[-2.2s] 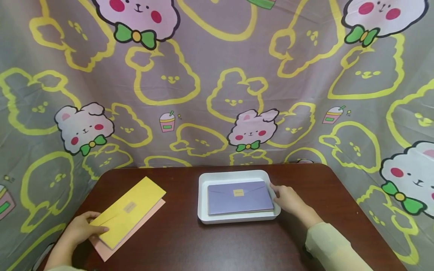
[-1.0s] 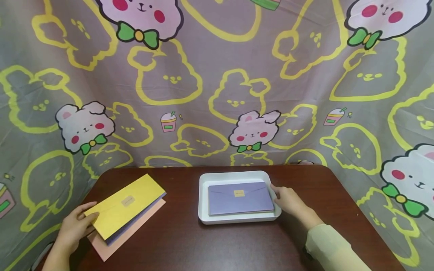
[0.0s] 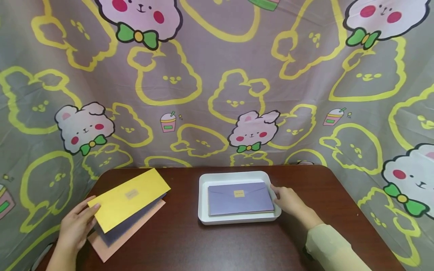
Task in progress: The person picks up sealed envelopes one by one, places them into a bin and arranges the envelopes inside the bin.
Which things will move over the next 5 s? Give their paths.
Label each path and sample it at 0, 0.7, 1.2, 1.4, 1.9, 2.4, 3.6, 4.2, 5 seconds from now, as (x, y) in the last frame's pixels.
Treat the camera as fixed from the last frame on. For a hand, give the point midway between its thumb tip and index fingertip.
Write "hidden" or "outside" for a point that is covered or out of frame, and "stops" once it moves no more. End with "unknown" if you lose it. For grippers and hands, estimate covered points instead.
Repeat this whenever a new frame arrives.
yellow envelope with gold seal: (129, 199) (159, 195) (178, 195) (184, 194) (198, 195) (210, 198) (233, 188) (239, 191) (238, 197)
left hand: (97, 201) (128, 190) (147, 188) (153, 188) (169, 188) (182, 187) (205, 178) (214, 180) (214, 189)

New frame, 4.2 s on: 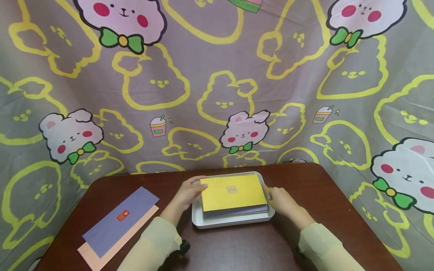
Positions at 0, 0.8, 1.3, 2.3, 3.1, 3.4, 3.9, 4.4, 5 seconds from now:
left hand: (207, 183) (207, 191) (208, 192) (205, 197) (208, 181) (207, 176) (198, 182) (177, 179) (139, 182)

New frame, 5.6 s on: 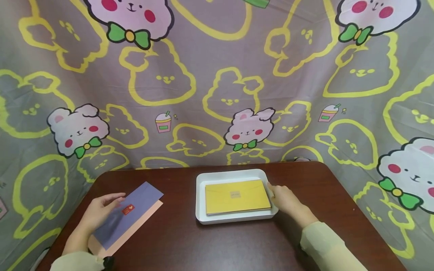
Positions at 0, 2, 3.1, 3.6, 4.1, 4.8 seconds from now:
purple envelope with red seal: (127, 214) (128, 213) (126, 211) (127, 212) (132, 206) (151, 194)
left hand: (123, 197) (105, 224) (99, 215) (97, 219) (101, 212) (120, 196)

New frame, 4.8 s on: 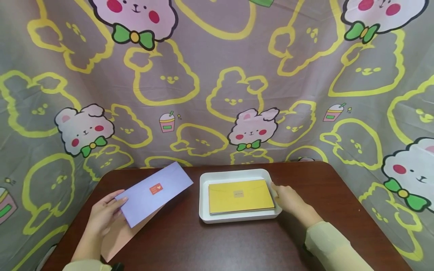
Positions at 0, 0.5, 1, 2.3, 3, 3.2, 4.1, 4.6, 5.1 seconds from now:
purple envelope with red seal: (155, 193) (173, 187) (192, 188) (223, 187) (238, 188) (238, 190) (239, 195) stops
left hand: (125, 195) (144, 186) (163, 185) (197, 179) (213, 178) (214, 179) (217, 189) stops

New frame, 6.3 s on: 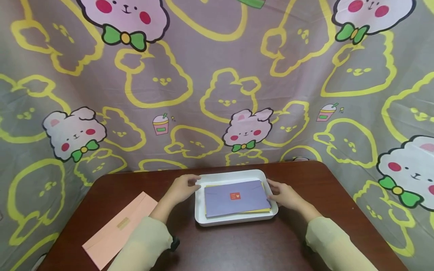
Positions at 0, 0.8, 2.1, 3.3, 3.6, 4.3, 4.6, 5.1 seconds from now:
pink envelope with gold seal: (122, 227) (122, 227) (122, 227) hidden hidden (131, 220) (133, 218) (137, 211)
left hand: (200, 183) (141, 175) (106, 236) unknown

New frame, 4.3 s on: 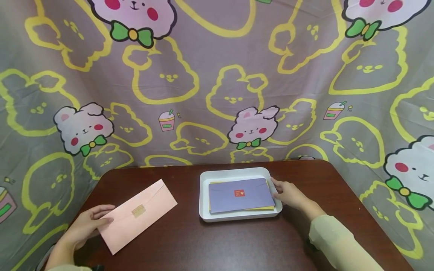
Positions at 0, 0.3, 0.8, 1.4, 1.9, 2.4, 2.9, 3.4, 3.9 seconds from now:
pink envelope with gold seal: (137, 215) (139, 212) (142, 205) (165, 199) (191, 194) (211, 192) (227, 191) (237, 193) (242, 195)
left hand: (116, 215) (113, 211) (112, 205) (135, 197) (161, 189) (182, 182) (201, 180) (212, 180) (217, 184)

